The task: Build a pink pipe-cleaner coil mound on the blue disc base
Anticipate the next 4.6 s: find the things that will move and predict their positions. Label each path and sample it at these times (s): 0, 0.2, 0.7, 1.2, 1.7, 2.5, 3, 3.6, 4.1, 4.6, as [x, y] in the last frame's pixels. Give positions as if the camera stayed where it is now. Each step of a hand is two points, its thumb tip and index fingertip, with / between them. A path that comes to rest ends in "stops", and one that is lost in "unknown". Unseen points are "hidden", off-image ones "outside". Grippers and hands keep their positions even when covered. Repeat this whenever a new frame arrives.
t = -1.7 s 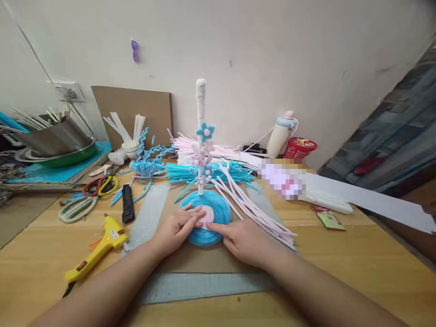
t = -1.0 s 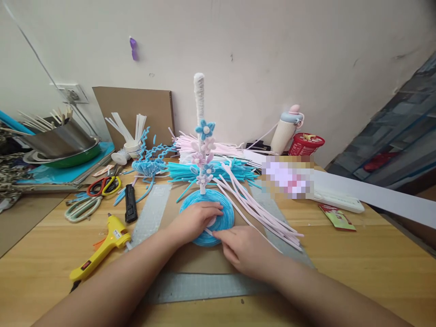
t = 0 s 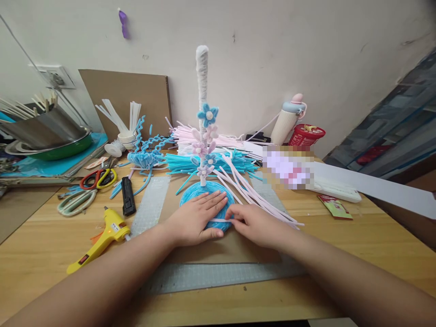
pink pipe-cleaner coil: [218, 221] [221, 215] [219, 211] [218, 208] [217, 205] [205, 207] stops
left hand: [225, 238]/[231, 201] [225, 242]/[230, 202] [223, 248]/[231, 203] [223, 248]/[231, 206] [222, 249]/[230, 208] [184, 202]/[192, 199] [193, 215]/[205, 214] [193, 235]/[207, 218] [202, 227]/[211, 217] [202, 229]/[211, 217]
right hand: [236, 222]/[228, 224] [234, 211]/[228, 213] [229, 203]/[225, 203] [225, 200]/[220, 198] [224, 205]/[220, 210] [218, 219]/[210, 207] [219, 220]/[209, 207] [219, 223]/[208, 213] stops

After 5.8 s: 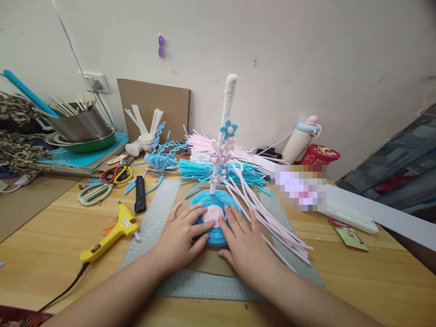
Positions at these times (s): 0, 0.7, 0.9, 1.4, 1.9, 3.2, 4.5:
left hand: [205, 235]/[217, 225] [206, 211]/[214, 210] [209, 214]/[216, 214] [207, 219]/[215, 216] [204, 223]/[216, 215] [206, 225]/[218, 215] [210, 220]/[216, 219]
right hand: [218, 249]/[218, 218] [224, 246]/[215, 217] [225, 241]/[216, 219] [223, 226]/[225, 230] [208, 247]/[204, 249] [192, 252]/[189, 259] [206, 261]/[207, 258]

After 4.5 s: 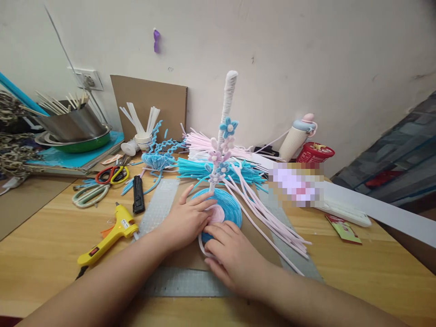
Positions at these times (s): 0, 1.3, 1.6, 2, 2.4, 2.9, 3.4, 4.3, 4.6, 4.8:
yellow hot glue gun: [114, 233] [114, 233] [114, 233] [114, 233] [119, 231] [115, 226] [165, 224] [173, 224] stops
left hand: [211, 219]/[216, 218] [201, 220]/[202, 219] [200, 218]/[202, 220] [179, 216]/[186, 220] [135, 226]/[123, 214] [116, 239]/[117, 249] [168, 229]/[163, 251] [182, 218]/[177, 241] stops
right hand: [208, 261]/[209, 258] [220, 223]/[213, 214] [217, 223]/[213, 215] [213, 223]/[213, 216] stops

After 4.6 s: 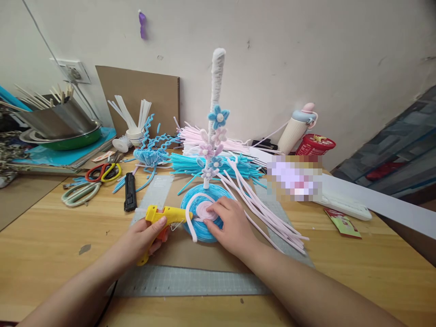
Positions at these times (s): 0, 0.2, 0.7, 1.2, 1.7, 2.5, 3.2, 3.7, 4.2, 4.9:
yellow hot glue gun: [161, 223] [160, 223] [160, 221] [159, 220] [122, 220] [85, 236] stops
left hand: [171, 217]/[165, 239] [171, 216]/[163, 239] [168, 216]/[160, 239] [168, 215]/[169, 236] [108, 229]/[126, 201] [192, 218]/[193, 224] [195, 222]/[194, 226] [194, 231]/[195, 235] [195, 236]/[196, 240] [189, 217]/[189, 220]

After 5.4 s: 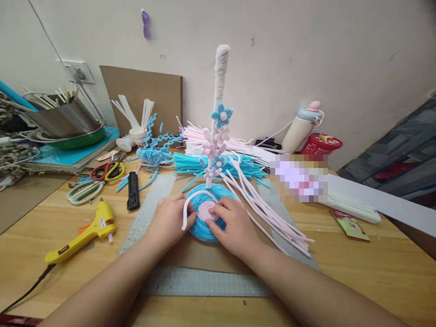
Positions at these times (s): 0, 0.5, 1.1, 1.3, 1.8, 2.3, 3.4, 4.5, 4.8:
left hand: [195, 213]/[192, 215] [190, 227]/[197, 220] [194, 229]/[200, 217] [195, 232]/[201, 215] [185, 225]/[195, 214] [183, 223]/[194, 213] [190, 222]/[200, 214] stops
right hand: [209, 220]/[210, 217] [208, 220]/[209, 216] [208, 220]/[209, 216] [208, 220]/[208, 216] [209, 219]/[210, 218] [208, 220]/[210, 218] [209, 220]/[209, 215] [211, 222]/[205, 213] [210, 221]/[201, 212]

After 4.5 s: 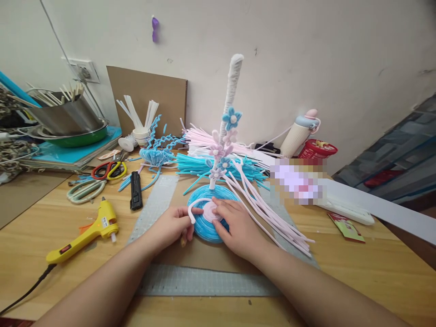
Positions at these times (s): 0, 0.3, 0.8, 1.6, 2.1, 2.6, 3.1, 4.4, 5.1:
left hand: [198, 222]/[205, 214] [198, 222]/[205, 215] [191, 231]/[206, 219] [195, 217]/[196, 206] [196, 222]/[201, 221] [198, 227]/[200, 229] [202, 226]/[202, 231] [196, 239]/[215, 226] [197, 244]/[218, 228]
right hand: [216, 222]/[210, 213] [215, 220]/[207, 212] [217, 220]/[201, 205] [217, 222]/[201, 218] [217, 222]/[201, 216] [217, 222]/[201, 217] [218, 222]/[201, 217] [216, 221]/[203, 201] [229, 229]/[219, 212]

